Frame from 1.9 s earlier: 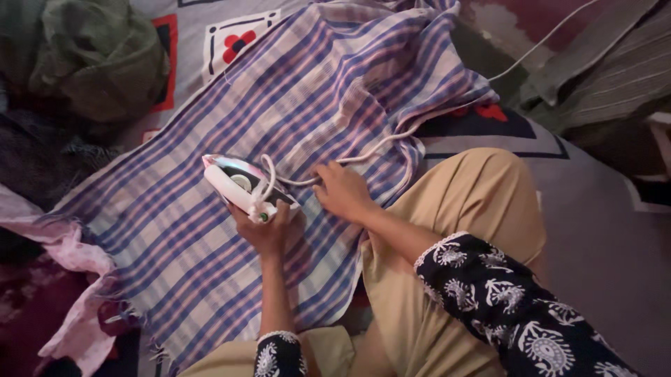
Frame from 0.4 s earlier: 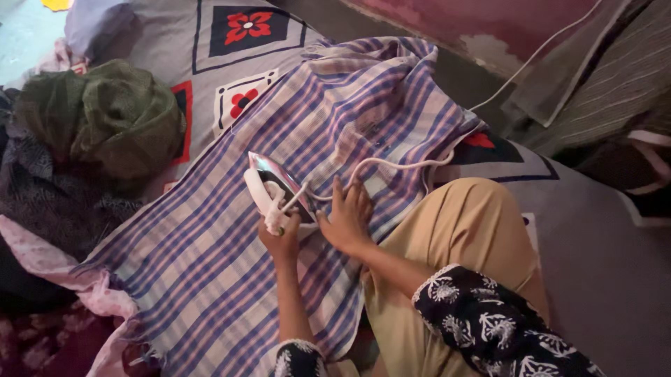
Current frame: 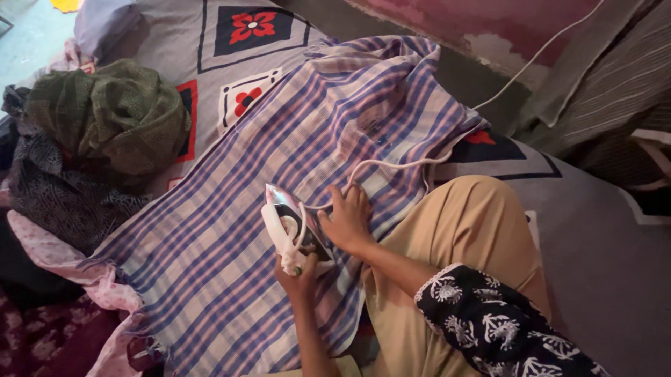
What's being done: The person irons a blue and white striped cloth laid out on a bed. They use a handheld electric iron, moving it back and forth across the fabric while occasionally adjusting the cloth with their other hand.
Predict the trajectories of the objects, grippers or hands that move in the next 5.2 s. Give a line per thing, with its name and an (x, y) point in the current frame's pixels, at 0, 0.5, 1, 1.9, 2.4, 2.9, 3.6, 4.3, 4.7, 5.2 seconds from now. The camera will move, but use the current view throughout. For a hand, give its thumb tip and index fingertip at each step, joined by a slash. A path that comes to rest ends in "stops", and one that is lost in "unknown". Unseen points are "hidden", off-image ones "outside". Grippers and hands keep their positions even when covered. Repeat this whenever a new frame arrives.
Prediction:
white and pink electric iron: (295, 227) (275, 194) (289, 226) (275, 214) (284, 227) (273, 218) (260, 210) (251, 223) (265, 251) (258, 241)
left hand: (313, 255)/(298, 242) (291, 212)/(279, 200) (309, 248)/(291, 232) (295, 231)/(279, 220) (305, 247)/(289, 237) (293, 236)/(275, 225) (277, 224)/(262, 216) (270, 238)/(256, 235) (286, 265)/(269, 260) (274, 257)/(260, 251)
right hand: (320, 213)/(331, 185) (328, 214)/(334, 191) (328, 216)/(333, 192) (338, 208)/(332, 193) (334, 208)/(337, 185) (332, 211)/(333, 191) (329, 216)/(331, 199) (326, 216)/(327, 202) (330, 215)/(330, 206) (326, 217)/(327, 208)

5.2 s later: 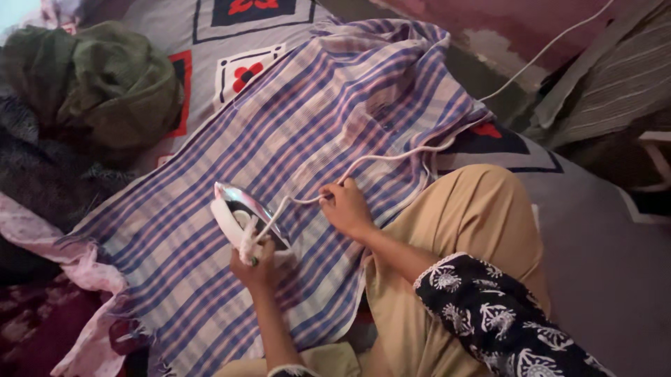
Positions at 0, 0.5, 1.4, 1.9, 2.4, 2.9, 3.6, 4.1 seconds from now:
white and pink electric iron: (248, 223) (254, 237) (248, 235) (243, 224) (246, 239) (239, 230) (241, 233) (242, 238)
left hand: (266, 240)/(250, 233) (275, 256)/(258, 245) (272, 254)/(255, 247) (263, 240)/(249, 236) (268, 250)/(251, 248) (258, 245)/(243, 240) stops
right hand: (320, 201)/(322, 192) (320, 202)/(321, 191) (330, 186)/(334, 168) (326, 196)/(329, 179) (325, 193)/(326, 183) (324, 192)/(325, 182) (324, 195)/(324, 186) (321, 199)/(323, 192)

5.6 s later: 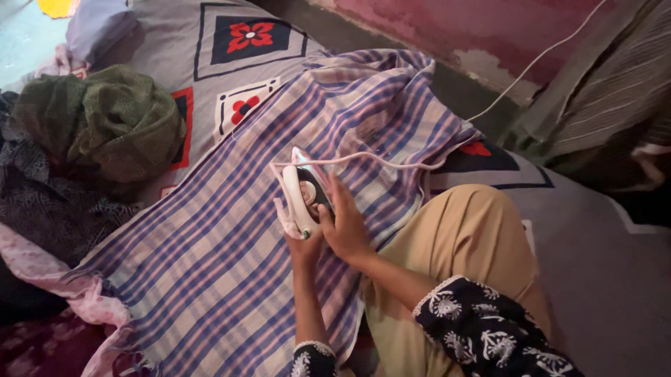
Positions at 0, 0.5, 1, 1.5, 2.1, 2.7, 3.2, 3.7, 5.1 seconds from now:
white and pink electric iron: (308, 193) (313, 246) (299, 227) (303, 239) (302, 224) (315, 245) (303, 223) (284, 194) (307, 225)
left hand: (325, 215)/(308, 198) (332, 277)/(285, 251) (319, 254)/(303, 236) (278, 291)/(253, 272) (267, 292)/(241, 278) (271, 296)/(243, 286) (271, 293)/(243, 284) (267, 288)/(242, 278) (264, 297)/(250, 278)
right hand: (323, 206)/(333, 173) (322, 211)/(332, 180) (310, 219)/(316, 187) (290, 262)/(285, 217) (274, 214)/(276, 192) (288, 234)/(285, 215) (277, 207)/(281, 191) (258, 173)/(261, 162) (277, 215)/(281, 194)

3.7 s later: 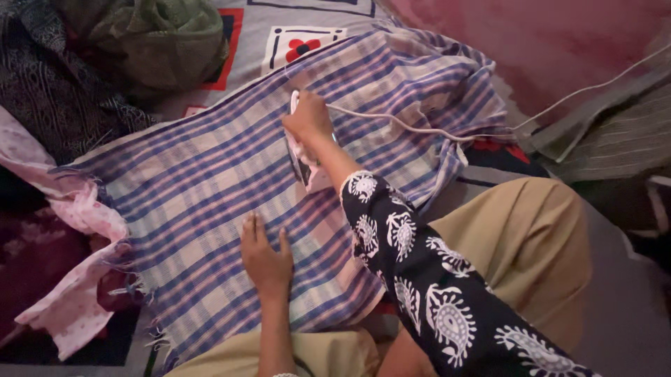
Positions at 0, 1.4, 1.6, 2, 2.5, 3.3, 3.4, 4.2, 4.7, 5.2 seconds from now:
white and pink electric iron: (311, 145) (328, 180) (322, 176) (314, 162) (310, 159) (320, 199) (319, 198) (311, 189) (319, 193) (362, 241)
left hand: (281, 231)/(256, 216) (279, 238)/(267, 217) (276, 235)/(266, 215) (278, 233)/(264, 213) (278, 235)/(263, 215) (281, 239)/(259, 219) (280, 240)/(258, 219) (278, 239)/(259, 222) (264, 242)/(250, 227) (259, 243)/(247, 230)
right hand: (292, 115)/(297, 105) (303, 162)/(310, 143) (301, 150)/(306, 141) (295, 136)/(297, 129) (292, 138)/(296, 128) (297, 195)/(293, 181) (292, 198)/(297, 181) (271, 177)/(285, 166) (275, 195)/(300, 183) (354, 272)/(352, 253)

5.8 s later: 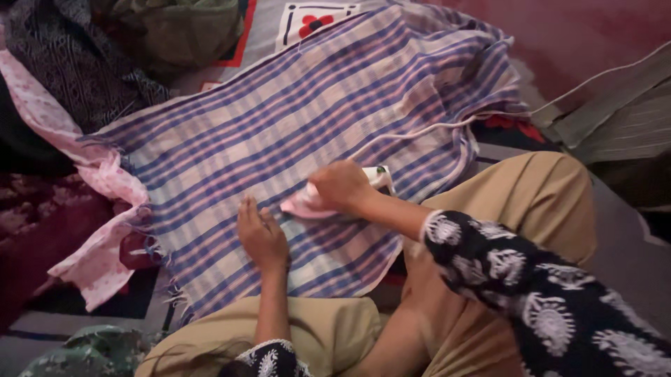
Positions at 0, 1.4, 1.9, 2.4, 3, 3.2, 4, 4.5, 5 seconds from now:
white and pink electric iron: (340, 193) (327, 199) (357, 238) (335, 203) (339, 209) (356, 234) (330, 211) (362, 247) (337, 221)
right hand: (301, 200)/(320, 188) (287, 193)/(305, 186) (349, 270)/(353, 251) (290, 203)/(317, 194) (299, 223)/(319, 209) (336, 260)/(344, 246) (283, 215)/(306, 205) (348, 286)/(354, 263) (296, 229)/(313, 213)

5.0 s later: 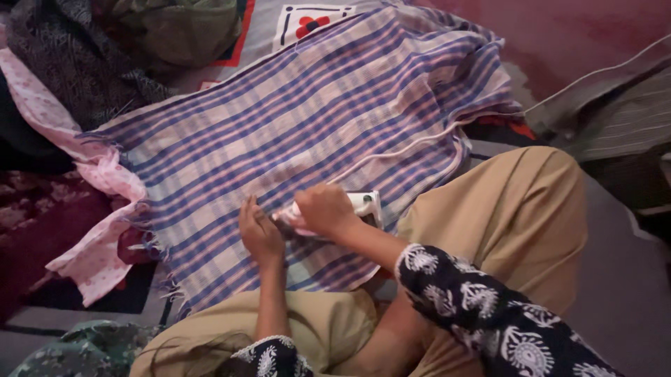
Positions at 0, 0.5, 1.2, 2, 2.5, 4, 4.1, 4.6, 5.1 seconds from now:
white and pink electric iron: (330, 214) (344, 228) (320, 194) (293, 157) (284, 140) (286, 155) (284, 150) (266, 126) (270, 132)
left hand: (255, 206)/(255, 196) (254, 207)/(254, 196) (253, 204)/(253, 193) (262, 202)/(250, 192) (266, 198)/(252, 187) (274, 206)/(257, 193) stops
right hand: (290, 221)/(307, 206) (315, 255)/(327, 240) (283, 189)/(303, 176) (260, 143)/(278, 135) (256, 111)/(261, 114) (259, 133)/(265, 133) (258, 126)/(267, 126) (246, 97)/(252, 97) (245, 104)/(253, 105)

